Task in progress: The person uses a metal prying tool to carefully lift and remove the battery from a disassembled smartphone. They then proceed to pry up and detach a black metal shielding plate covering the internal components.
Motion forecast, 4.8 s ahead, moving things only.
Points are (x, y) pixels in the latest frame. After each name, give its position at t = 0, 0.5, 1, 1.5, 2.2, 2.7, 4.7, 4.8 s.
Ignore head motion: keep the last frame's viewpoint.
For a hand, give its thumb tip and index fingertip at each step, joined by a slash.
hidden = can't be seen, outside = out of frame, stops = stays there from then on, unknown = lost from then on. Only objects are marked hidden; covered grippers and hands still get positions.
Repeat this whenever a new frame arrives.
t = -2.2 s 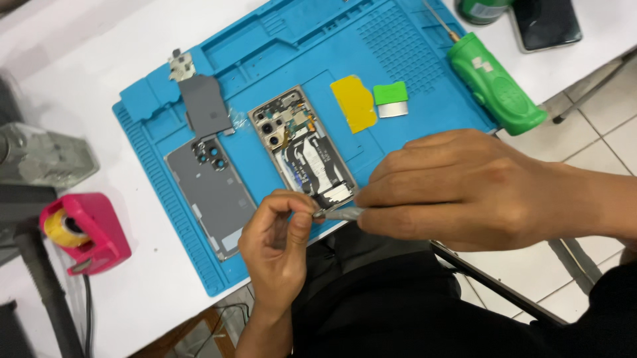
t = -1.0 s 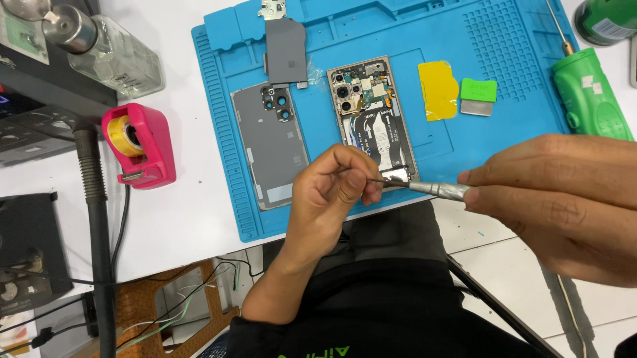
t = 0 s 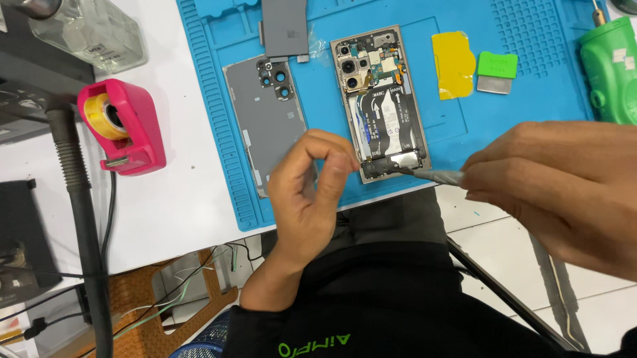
silver precision screwdriver: (456, 179) (445, 172) (442, 168) (435, 168) (417, 164) (425, 165) (495, 175) (490, 174)
left hand: (341, 153)/(350, 171) (382, 177)/(378, 174) (390, 182)/(384, 175) (393, 185)/(382, 184) (392, 183)/(382, 182) (392, 182)/(382, 179) (362, 183)/(363, 182) (356, 183)/(355, 183)
right hand: (474, 200)/(465, 181) (479, 169)/(460, 174) (446, 205)/(434, 145) (434, 187)/(506, 180) (439, 190)/(453, 158) (440, 189)/(474, 172) (542, 204)/(529, 151) (493, 205)/(479, 151)

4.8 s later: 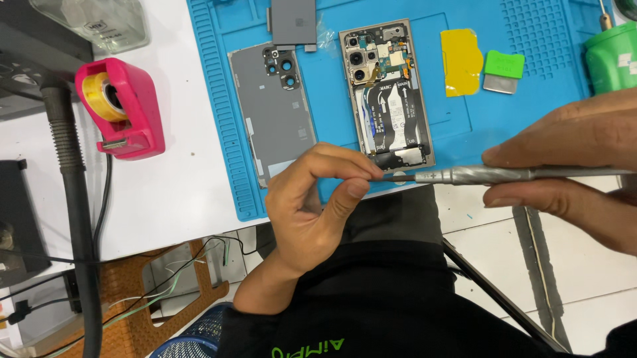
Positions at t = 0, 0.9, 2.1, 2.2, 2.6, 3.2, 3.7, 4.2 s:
silver precision screwdriver: (496, 175) (464, 141) (399, 165) (381, 163) (396, 156) (382, 157) (390, 156) (397, 153)
left hand: (363, 178)/(362, 178) (381, 200)/(372, 169) (364, 184)/(378, 170) (368, 186)/(377, 173) stops
right hand: (498, 206)/(486, 151) (490, 160)/(469, 136) (420, 198)/(418, 166) (438, 198)/(388, 171) (401, 174)/(452, 151) (419, 151)/(393, 145) (397, 173)/(451, 152) (410, 195)/(410, 135)

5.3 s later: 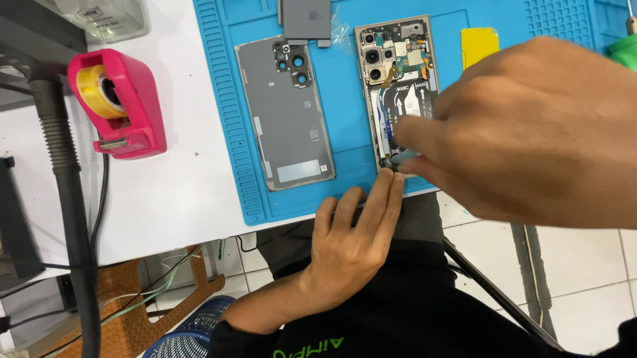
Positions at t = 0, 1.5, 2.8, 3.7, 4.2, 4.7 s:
silver precision screwdriver: (408, 156) (508, 153) (524, 163) (518, 177) (471, 163) (465, 157)
left hand: (379, 191)/(396, 176) (414, 201)/(414, 175) (397, 192)/(394, 186) (406, 201)/(397, 165) (408, 211)/(402, 181) (399, 203)/(401, 178)
right hand: (412, 169)/(440, 143) (508, 165)/(483, 142) (530, 177)/(503, 154) (528, 191)/(504, 167) (500, 175)/(481, 166) (475, 166)/(466, 153)

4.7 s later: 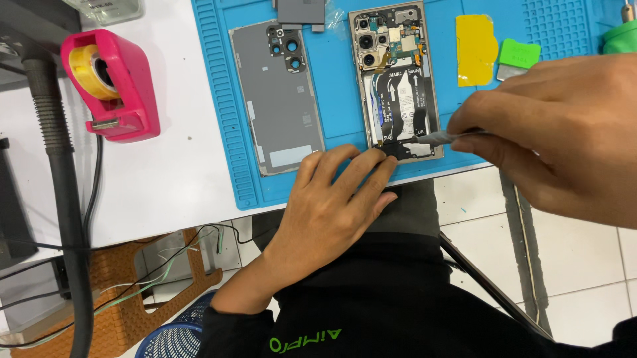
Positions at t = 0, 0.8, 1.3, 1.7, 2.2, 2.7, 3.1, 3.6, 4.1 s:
silver precision screwdriver: (453, 135) (444, 133) (452, 126) (455, 131) (443, 139) (430, 139) (486, 131) (497, 144) (499, 143)
left hand: (389, 185)/(390, 159) (388, 184)/(391, 161) (388, 183)/(393, 159) (389, 185)/(393, 159) (389, 183)/(393, 159) (388, 185)/(393, 159) (382, 177)/(379, 156) (397, 176)/(401, 170) (377, 170)/(380, 161)
right hand: (463, 144)/(454, 131) (456, 154)/(448, 116) (441, 149)/(480, 114) (438, 156)/(493, 125) (454, 151)/(446, 118) (440, 155)/(455, 119) (479, 155)/(466, 129) (487, 165)/(472, 137) (494, 167)/(481, 127)

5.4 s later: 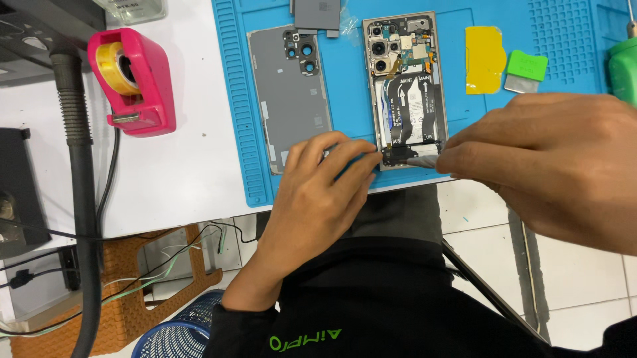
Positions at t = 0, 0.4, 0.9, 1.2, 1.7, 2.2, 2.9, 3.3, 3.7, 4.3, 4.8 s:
silver precision screwdriver: (432, 162) (418, 161) (398, 164) (414, 161) (410, 163) (407, 162) (401, 161) (410, 159) (412, 158) (410, 155) (402, 161)
right hand: (467, 160)/(445, 162) (462, 160)/(434, 160) (453, 172)/(440, 168) (421, 177)/(488, 164) (411, 185)/(490, 166) (443, 155)/(429, 159) (429, 198)/(423, 152) (435, 197)/(423, 148) (436, 173)/(437, 149) (414, 171)/(456, 150) (421, 171)/(457, 165)

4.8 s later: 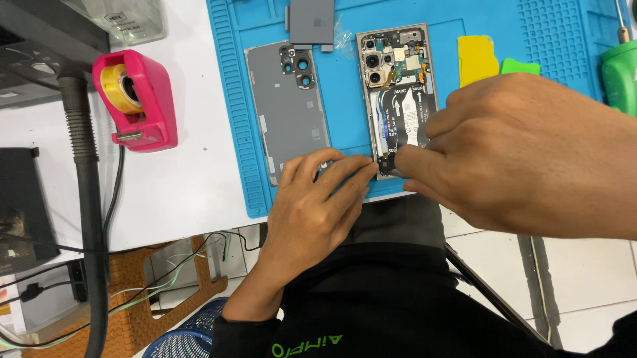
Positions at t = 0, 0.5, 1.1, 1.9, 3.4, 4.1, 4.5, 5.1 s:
silver precision screwdriver: (397, 173) (397, 172) (543, 28) (463, 65) (466, 70) stops
dark gray shielding plate with metal bracket: (312, 12) (312, 12) (312, 12) (312, 12) outside (454, 114) (430, 124) (413, 109)
left hand: (362, 186)/(374, 166) (362, 184)/(374, 164) (363, 182)/(374, 168) (360, 183)/(374, 164) (354, 175)/(360, 162) (427, 165)/(420, 137) (409, 137)/(409, 133) (404, 120)/(395, 97)
right hand: (418, 181)/(453, 174) (439, 166)/(460, 182) (542, 54)/(543, 9) (460, 62)/(480, 66) outside (414, 145)/(462, 140) (498, 105)/(486, 108) (478, 78)/(453, 75)

